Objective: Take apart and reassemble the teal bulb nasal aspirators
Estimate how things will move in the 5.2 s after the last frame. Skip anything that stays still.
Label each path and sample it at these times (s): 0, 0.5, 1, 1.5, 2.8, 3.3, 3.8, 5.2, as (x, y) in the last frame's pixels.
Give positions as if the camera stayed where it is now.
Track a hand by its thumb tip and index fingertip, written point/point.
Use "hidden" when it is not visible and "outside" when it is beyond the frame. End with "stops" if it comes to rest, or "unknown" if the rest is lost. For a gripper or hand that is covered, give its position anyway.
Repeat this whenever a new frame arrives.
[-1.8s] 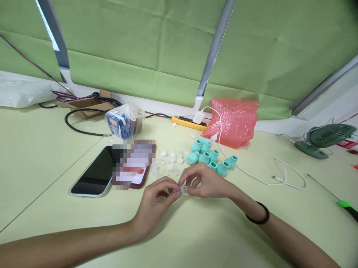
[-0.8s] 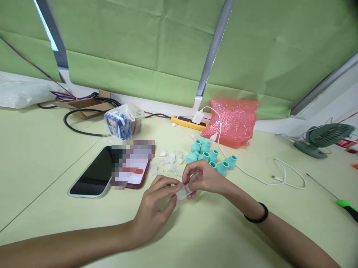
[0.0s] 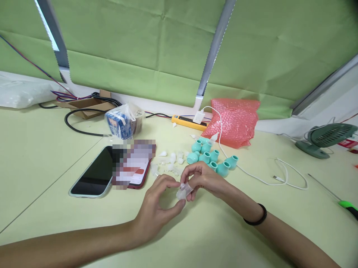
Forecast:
clear plastic connector tube: (184, 192) (184, 192) (185, 192) (184, 192) (180, 197) (187, 203) (184, 191) (184, 197)
teal rubber bulb: (213, 167) (213, 167) (213, 167) (213, 167) (208, 179) (205, 195) (207, 186) (200, 193)
left hand: (181, 199)/(183, 188) (181, 199)/(182, 187) (185, 200)/(185, 192) (179, 191)/(185, 188) (189, 204)/(185, 193) (185, 213)/(187, 202) (183, 195)/(184, 188) (188, 202)/(188, 194)
right hand: (186, 188)/(182, 185) (186, 191)/(185, 184) (188, 191)/(187, 182) (184, 191)/(184, 192) (214, 182)/(213, 176) (210, 205)/(201, 196) (210, 195)/(201, 187) (199, 199)/(202, 200)

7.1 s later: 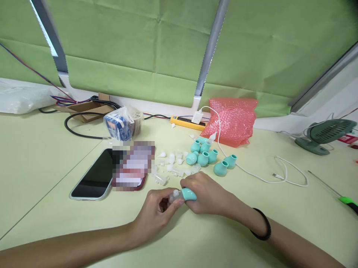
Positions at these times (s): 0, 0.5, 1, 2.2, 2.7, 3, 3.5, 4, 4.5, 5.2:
clear plastic connector tube: (176, 196) (175, 200) (175, 198) (177, 201) (181, 203) (182, 206) (183, 208) (182, 208) (180, 214) (188, 136)
teal rubber bulb: (189, 194) (190, 205) (168, 204) (168, 208) (170, 210) (172, 212) (172, 213) (172, 213) (171, 220) (185, 143)
white nozzle tip: (188, 173) (188, 173) (188, 173) (185, 193) (187, 197) (189, 201) (190, 203) (189, 203) (187, 209) (190, 130)
left hand: (183, 199)/(176, 211) (180, 202)/(179, 201) (180, 202)/(184, 196) (186, 209)/(182, 200) (187, 210)/(190, 200) (189, 214)/(190, 200) (189, 216)/(190, 207) (190, 217)/(191, 208) (189, 224)/(191, 212) (179, 224)/(191, 227)
right hand: (188, 198)/(189, 198) (190, 231)/(182, 204) (192, 177)/(187, 173) (186, 193)/(187, 188) (192, 200)/(188, 194) (196, 206)/(191, 203) (194, 210)/(192, 205) (195, 211)/(192, 202) (194, 210)/(189, 204) (190, 127)/(190, 128)

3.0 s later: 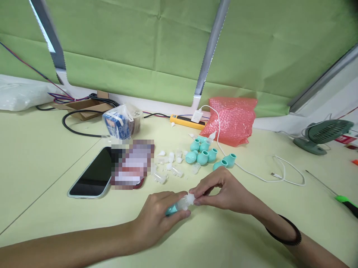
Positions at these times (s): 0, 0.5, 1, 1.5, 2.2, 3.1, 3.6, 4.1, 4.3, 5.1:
clear plastic connector tube: (182, 204) (183, 206) (182, 207) (180, 212) (188, 135) stops
teal rubber bulb: (172, 210) (172, 212) (171, 211) (170, 218) (186, 142) stops
white nozzle tip: (190, 199) (190, 201) (190, 201) (188, 206) (190, 128) stops
clear plastic connector tube: (177, 171) (177, 171) (177, 171) (177, 171) (177, 171) (183, 178) (191, 211) (192, 206) stops
left hand: (189, 212)/(190, 199) (189, 214)/(190, 205) (190, 215)/(191, 206) (189, 222)/(191, 210) (180, 222)/(192, 225) (179, 212)/(188, 203) (182, 209)/(189, 206) (184, 209)/(191, 202) stops
right hand: (197, 204)/(191, 201) (195, 208)/(192, 203) (195, 209)/(192, 200) (195, 207)/(190, 202) (191, 125)/(190, 127) (185, 181)/(180, 177) (189, 199)/(185, 202) (192, 184)/(190, 182) stops

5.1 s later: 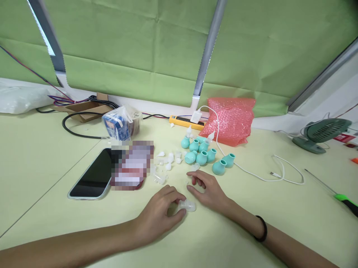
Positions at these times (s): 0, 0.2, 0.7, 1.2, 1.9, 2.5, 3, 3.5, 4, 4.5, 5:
clear plastic connector tube: (187, 205) (187, 206) (182, 194) (182, 194) (181, 195) (186, 194) (185, 196) (186, 198) (186, 200) (189, 201) (190, 200)
left hand: (183, 209)/(187, 203) (182, 210)/(187, 203) (181, 196)/(184, 191) (181, 198)/(185, 193) (181, 198)/(185, 193) (184, 199)/(189, 194) (183, 201)/(190, 194) (184, 202)/(192, 195) (184, 204)/(192, 197) stops
right hand: (191, 185)/(186, 180) (190, 184)/(185, 184) (188, 192)/(186, 194) (189, 194)/(185, 196) (190, 199)/(185, 197) (189, 196)/(184, 193) (186, 199)/(181, 197) (187, 194)/(184, 207) (186, 195)/(190, 210) (188, 195)/(193, 212) (187, 198)/(190, 210)

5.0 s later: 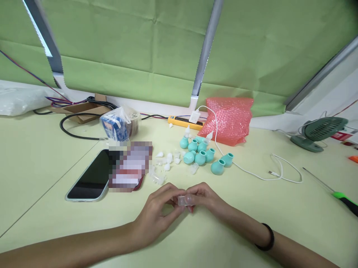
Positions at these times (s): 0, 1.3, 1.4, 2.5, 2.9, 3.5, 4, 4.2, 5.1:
clear plastic connector tube: (186, 200) (181, 192) (182, 191) (180, 185) (180, 190) (183, 199) (184, 202) (185, 201) (187, 188)
teal rubber bulb: (218, 167) (216, 165) (211, 165) (190, 185) (198, 193) (199, 198) (199, 200) (199, 199) (200, 192)
left hand: (183, 204)/(191, 197) (179, 196)/(182, 189) (179, 195)/(181, 187) (178, 190)/(179, 184) (180, 193)/(182, 190) (180, 204)/(188, 196) (180, 206)/(192, 199) (181, 207)/(193, 199) (164, 174)/(169, 174)
right hand: (184, 198)/(188, 211) (213, 164)/(207, 165) (210, 173)/(203, 173) (190, 195)/(185, 180) (195, 196)/(189, 187) (192, 206)/(189, 202) (190, 215)/(186, 206) (188, 214)/(187, 204) (185, 199)/(187, 193)

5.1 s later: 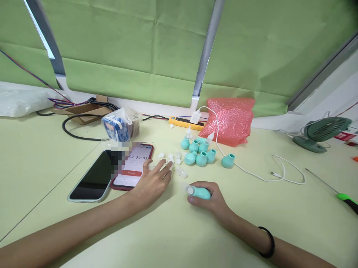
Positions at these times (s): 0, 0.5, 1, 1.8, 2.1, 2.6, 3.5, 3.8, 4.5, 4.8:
clear plastic connector tube: (189, 190) (187, 189) (190, 185) (187, 190) (189, 192) (189, 196) (189, 194) (193, 189) (222, 162) (222, 166)
teal rubber bulb: (201, 194) (201, 193) (202, 191) (203, 195) (205, 199) (203, 200) (204, 198) (203, 196) (215, 167) (214, 168)
white nozzle tip: hidden hidden (180, 187) (178, 184) (179, 187) (180, 192) (179, 190) (187, 182) (229, 159) (229, 166)
left hand: (165, 176)/(170, 175) (171, 182)/(177, 175) (180, 190)/(180, 188) (182, 194)/(183, 185) (183, 196)/(183, 188) (182, 200)/(184, 198) (184, 199)/(184, 193) (181, 193)/(181, 177) (167, 181)/(167, 177) (166, 178)/(165, 181)
right hand: (187, 200)/(188, 195) (186, 199)/(188, 194) (188, 193)/(191, 192) (188, 197)/(189, 193) (190, 198)/(190, 194) (188, 203)/(188, 196) (189, 203)/(188, 196) (195, 195)/(193, 187) (221, 159)/(222, 157) (218, 159)/(223, 153)

